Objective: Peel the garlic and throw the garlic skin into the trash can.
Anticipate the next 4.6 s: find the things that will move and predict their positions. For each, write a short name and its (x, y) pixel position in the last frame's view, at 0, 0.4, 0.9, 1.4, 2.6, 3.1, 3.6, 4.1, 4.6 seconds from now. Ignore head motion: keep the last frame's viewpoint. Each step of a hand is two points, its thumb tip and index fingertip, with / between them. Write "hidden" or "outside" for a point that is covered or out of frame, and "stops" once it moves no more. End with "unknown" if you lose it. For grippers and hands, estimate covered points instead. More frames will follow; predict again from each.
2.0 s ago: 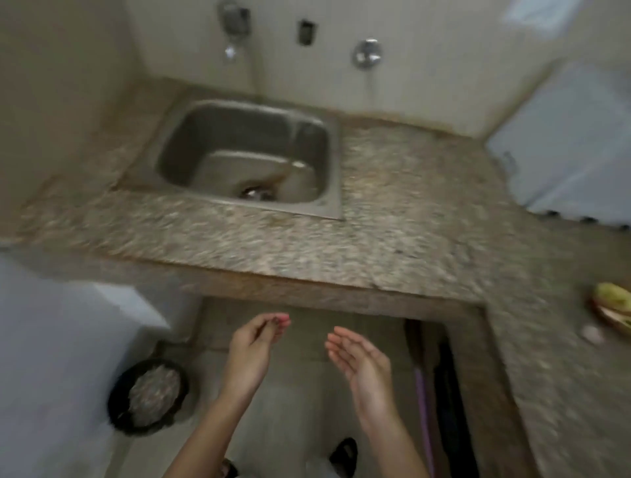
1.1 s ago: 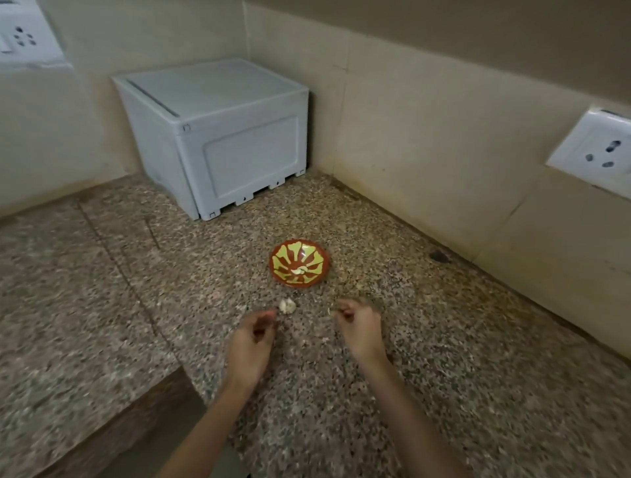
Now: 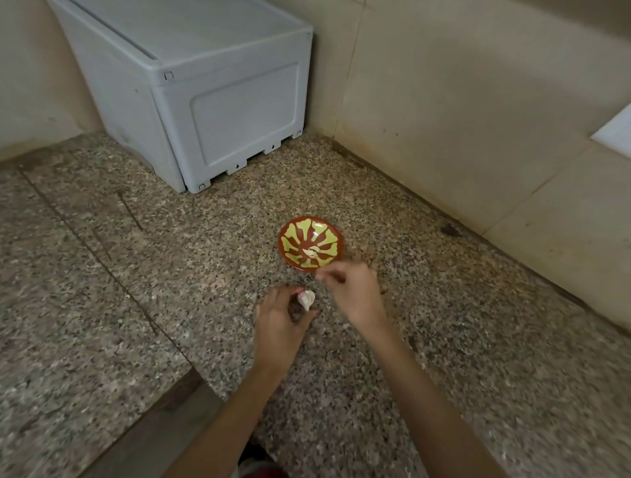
small garlic clove: hidden hidden hidden hidden hidden (334, 338) (341, 338) (350, 334) (347, 336)
left hand: (314, 311)/(300, 289) (310, 315)/(302, 296) (310, 314)/(302, 296) (307, 314)/(297, 295) (300, 344)/(298, 331) (321, 336)/(332, 327) (328, 339)/(337, 329) (327, 338)/(333, 330) (338, 337)/(342, 329)
right hand: (321, 276)/(318, 270) (306, 301)/(308, 294) (321, 299)/(314, 294) (306, 300)/(313, 294) (341, 348)/(338, 324) (337, 347)/(336, 336) (343, 345)/(343, 336) (347, 346)/(349, 334) (347, 347)/(351, 337)

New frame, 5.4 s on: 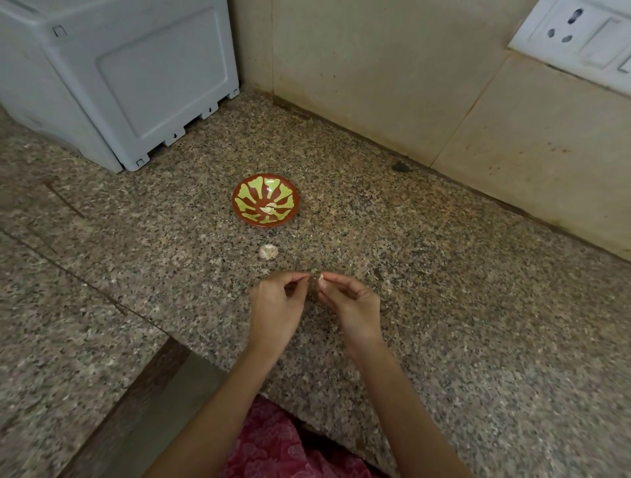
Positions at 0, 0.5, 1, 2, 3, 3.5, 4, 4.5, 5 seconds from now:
small garlic clove: (320, 277) (319, 278) (317, 280) (321, 285) (316, 287) (320, 288) (316, 291) (323, 289) (322, 289)
left hand: (305, 280)/(308, 271) (309, 281)/(314, 273) (310, 284)/(310, 275) (310, 291)/(318, 282) (302, 279)/(303, 268) (308, 296)/(315, 286) (309, 301)/(313, 294) (300, 294)/(307, 286) (313, 290)/(319, 283)

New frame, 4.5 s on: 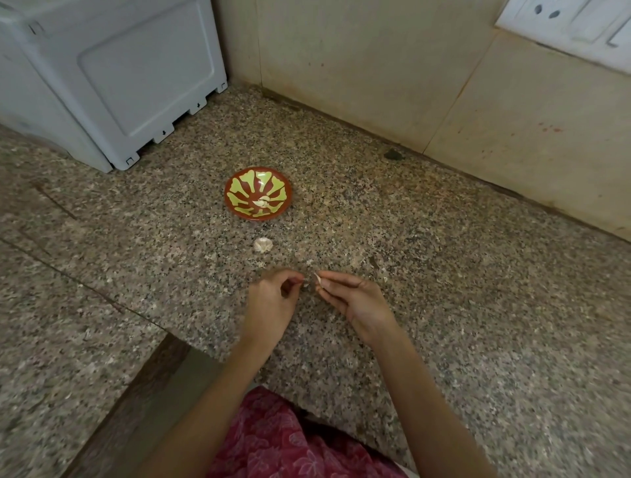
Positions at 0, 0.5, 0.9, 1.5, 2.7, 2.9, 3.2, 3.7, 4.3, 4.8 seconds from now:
small garlic clove: (318, 279) (318, 279) (315, 277) (309, 274) stops
left hand: (296, 285)/(302, 277) (308, 280)/(314, 273) (304, 280)/(310, 273) (299, 276)/(305, 271) (298, 272)/(304, 269) (296, 273)/(303, 270) (291, 279)/(298, 272) (306, 280)/(310, 264) (302, 278)/(304, 270) (307, 280)/(308, 275)
right hand: (321, 286)/(318, 275) (321, 283)/(320, 274) (319, 281)/(319, 273) (316, 277)/(313, 271) stops

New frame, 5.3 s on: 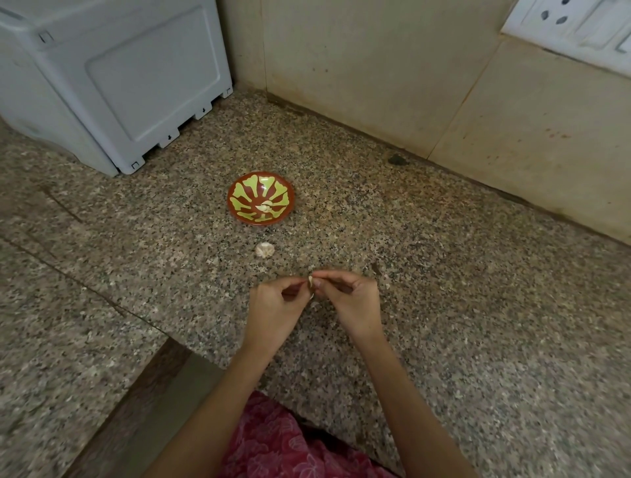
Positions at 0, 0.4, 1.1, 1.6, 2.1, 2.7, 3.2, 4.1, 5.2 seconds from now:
small garlic clove: (311, 281) (311, 281) (312, 283) (321, 279) (314, 271) (315, 243) stops
garlic skin scraps: (311, 298) (311, 298) (311, 298) (311, 298) (311, 298) (311, 298) (311, 298) hidden (280, 304)
left hand: (310, 284)/(312, 278) (311, 287)/(312, 280) (308, 287)/(312, 279) (301, 293)/(301, 287) (302, 280)/(310, 266) (279, 269)/(286, 258) (257, 291)/(265, 279) (262, 305)/(272, 295) (276, 296)/(290, 289)
right hand: (316, 283)/(314, 274) (317, 285)/(314, 274) (316, 285)/(315, 275) (322, 287)/(321, 271) (316, 283)/(316, 270) (320, 243)/(317, 235) (312, 290)/(305, 274) (327, 303)/(317, 298) (310, 286)/(295, 280)

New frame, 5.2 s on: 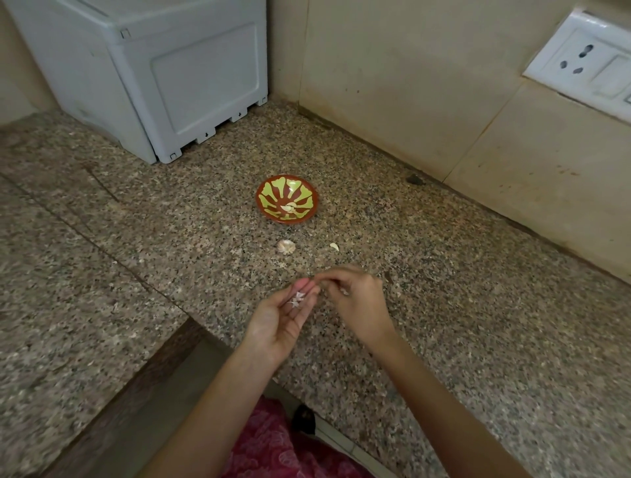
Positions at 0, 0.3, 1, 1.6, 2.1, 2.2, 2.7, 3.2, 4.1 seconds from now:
garlic skin scraps: (297, 299) (262, 305) (274, 311) (282, 314) outside outside outside outside hidden
left hand: (298, 288)/(311, 283) (262, 295)/(275, 288) (273, 300)/(287, 295) (279, 305)/(294, 298) outside/(146, 465) outside outside outside outside
right hand: (329, 283)/(316, 276) (333, 283)/(300, 265) (341, 333)/(329, 316) (346, 306)/(344, 295) (164, 460)/(152, 457) outside outside outside outside

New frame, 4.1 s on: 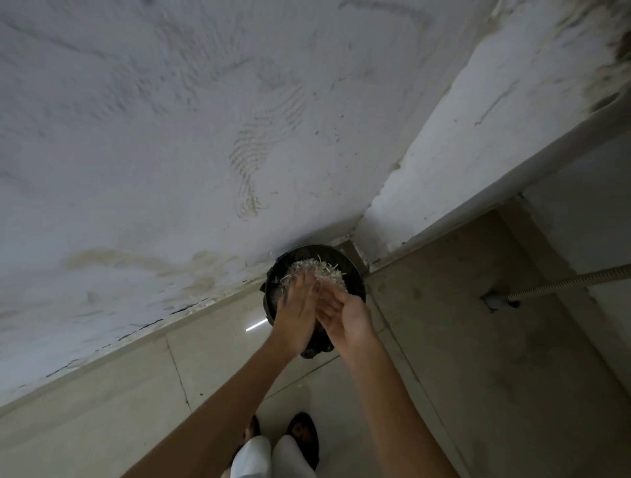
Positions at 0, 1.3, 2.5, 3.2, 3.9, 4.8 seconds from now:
left hand: (308, 289)/(302, 268) (329, 289)/(336, 285) (321, 285)/(339, 283) unknown
right hand: (330, 291)/(317, 285) (362, 302)/(341, 292) (355, 307)/(345, 291) unknown

